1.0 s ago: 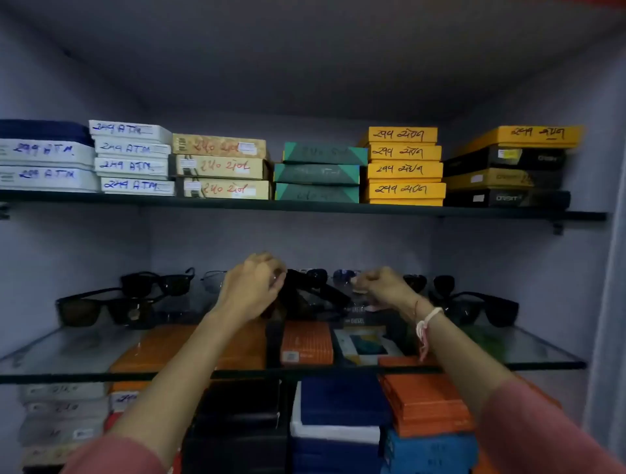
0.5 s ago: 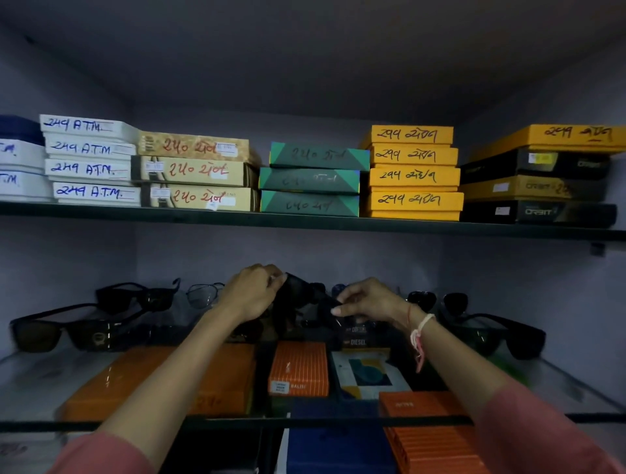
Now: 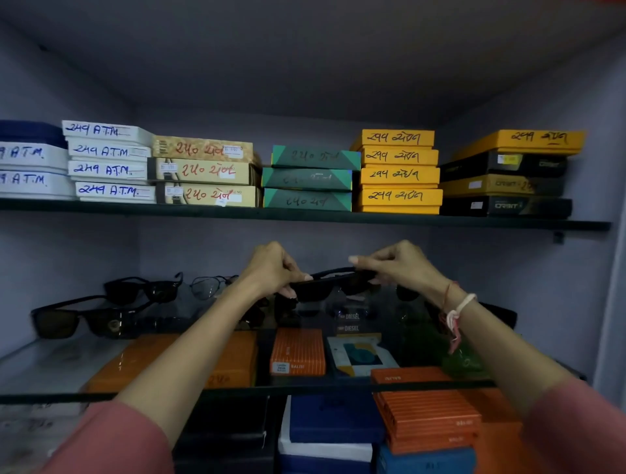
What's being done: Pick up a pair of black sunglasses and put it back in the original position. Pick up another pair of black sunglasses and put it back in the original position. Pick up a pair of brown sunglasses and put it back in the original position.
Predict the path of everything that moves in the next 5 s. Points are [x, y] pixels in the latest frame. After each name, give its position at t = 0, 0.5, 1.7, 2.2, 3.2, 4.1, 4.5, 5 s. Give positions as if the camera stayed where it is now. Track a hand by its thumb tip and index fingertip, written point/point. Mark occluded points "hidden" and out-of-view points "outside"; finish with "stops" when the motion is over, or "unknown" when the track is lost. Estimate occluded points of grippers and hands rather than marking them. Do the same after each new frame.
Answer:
black sunglasses: [331, 284] [365, 305] [391, 318] stops
black sunglasses: [305, 314] [305, 314] [272, 312] [270, 298] [290, 315] stops
brown sunglasses: [243, 317] [243, 317] [243, 317] [243, 317] [243, 317] [225, 294] [191, 301] [190, 293]
left hand: [310, 279]/[302, 283] [331, 282]/[319, 292] [249, 310]/[236, 305] [245, 287]/[249, 260] [255, 297]/[247, 303] [217, 301]/[208, 299] [175, 305]/[172, 293] [170, 283]/[154, 291]
right hand: [351, 264]/[357, 271] [403, 287]/[410, 288] [266, 296]/[298, 300] [271, 297]/[281, 289] [327, 290]/[336, 298] [271, 263]/[275, 269] [215, 290]/[228, 292] [218, 266]/[228, 269]

